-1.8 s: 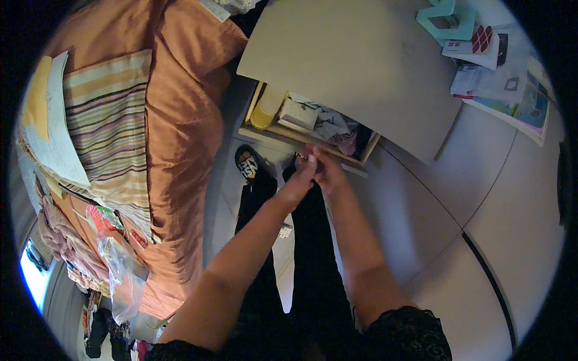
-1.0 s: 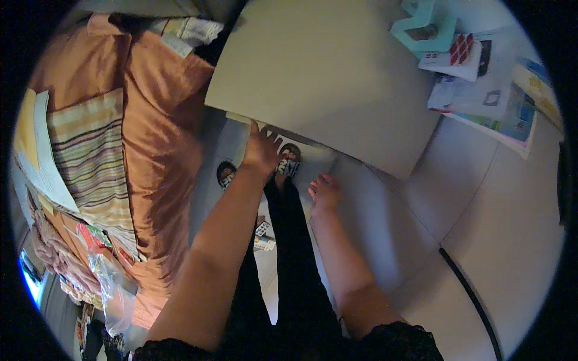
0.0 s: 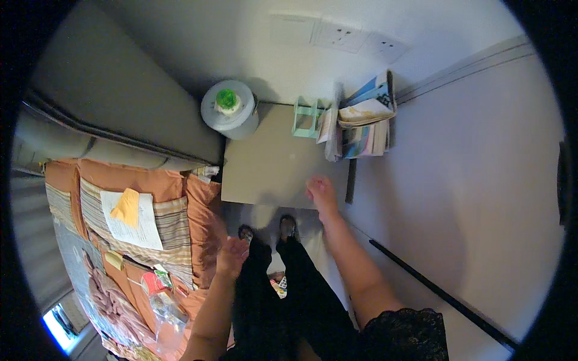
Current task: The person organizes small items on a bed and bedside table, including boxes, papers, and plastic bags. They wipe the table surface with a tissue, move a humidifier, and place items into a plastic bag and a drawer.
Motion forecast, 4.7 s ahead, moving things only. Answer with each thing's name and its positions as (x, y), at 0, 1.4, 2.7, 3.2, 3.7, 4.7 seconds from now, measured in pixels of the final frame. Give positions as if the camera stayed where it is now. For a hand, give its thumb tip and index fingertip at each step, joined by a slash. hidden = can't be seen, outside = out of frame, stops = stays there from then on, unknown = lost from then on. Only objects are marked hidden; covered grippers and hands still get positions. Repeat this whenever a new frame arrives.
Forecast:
orange-yellow cloth: (126, 208) (126, 208) (162, 273) stops
pale yellow tissue sheet: (114, 260) (114, 260) (114, 260) (114, 261) (94, 295) (61, 255)
folded pale yellow tissue strip: (116, 263) (116, 263) (116, 263) (119, 257) (88, 285) (107, 284)
left hand: (228, 239)/(237, 238) (182, 283)/(188, 279) (154, 275)/(158, 273) (123, 258)/(121, 264) (100, 302)/(100, 281) (102, 290)/(106, 282)
right hand: (306, 184)/(309, 177) (207, 214)/(216, 212) (157, 258)/(154, 248) (173, 260)/(174, 253) (94, 287)/(97, 279) (52, 237)/(58, 233)

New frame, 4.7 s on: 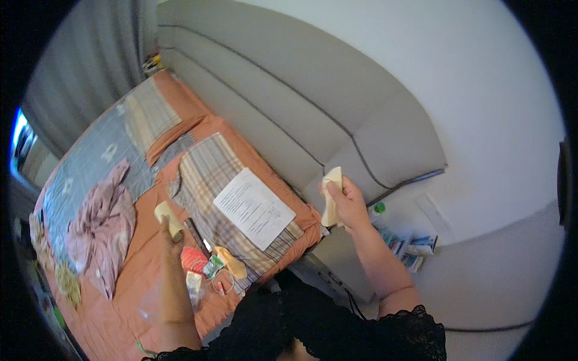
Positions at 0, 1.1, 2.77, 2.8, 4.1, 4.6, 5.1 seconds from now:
pale yellow tissue sheet: (331, 194) (417, 143) (456, 229) (455, 232) (325, 261) (320, 268) (364, 270)
left hand: (166, 217)/(174, 217) (310, 210)/(329, 221) (366, 249)/(362, 257) (366, 250)/(361, 257) (317, 276)/(312, 283) (310, 277)/(308, 282) (311, 280)/(308, 284)
right hand: (336, 179)/(334, 182) (425, 153)/(424, 140) (450, 234)/(453, 232) (450, 236)/(453, 233) (318, 262)/(317, 260) (322, 272)/(321, 271) (359, 283)/(360, 281)

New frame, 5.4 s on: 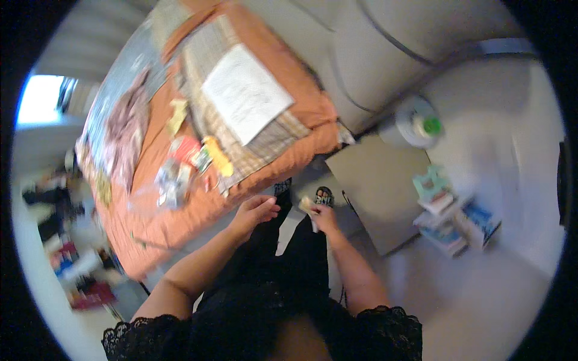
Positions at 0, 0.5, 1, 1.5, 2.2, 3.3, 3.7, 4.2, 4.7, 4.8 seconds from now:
pale yellow tissue sheet: (308, 208) (209, 260) (204, 291) (179, 276) (252, 290) hidden hidden hidden hidden hidden
broom with green grip: (155, 245) (155, 245) (155, 245) (175, 257) (185, 270) (203, 287) (238, 267) (214, 266) (185, 271) (187, 260)
brown long-handled dustpan with trash: (254, 246) (254, 246) (254, 246) (256, 250) (280, 243) (288, 242) (315, 224) (315, 221) (282, 239) (275, 242)
left hand: (270, 201)/(274, 202) (199, 254)/(201, 240) (191, 288)/(190, 284) (182, 295)/(179, 285) (241, 293)/(247, 292) (296, 265)/(306, 268) (353, 261)/(357, 269) (338, 278)/(339, 282) (287, 299)/(289, 298) (280, 300)/(282, 300)
right hand: (315, 215)/(315, 207) (215, 271)/(216, 270) (178, 264)/(180, 261) (142, 234)/(138, 236) (155, 254)/(151, 249) (159, 279)/(154, 275) (188, 267)/(184, 264) (175, 265)/(171, 262) (169, 261)/(168, 250) (178, 245)/(179, 237)

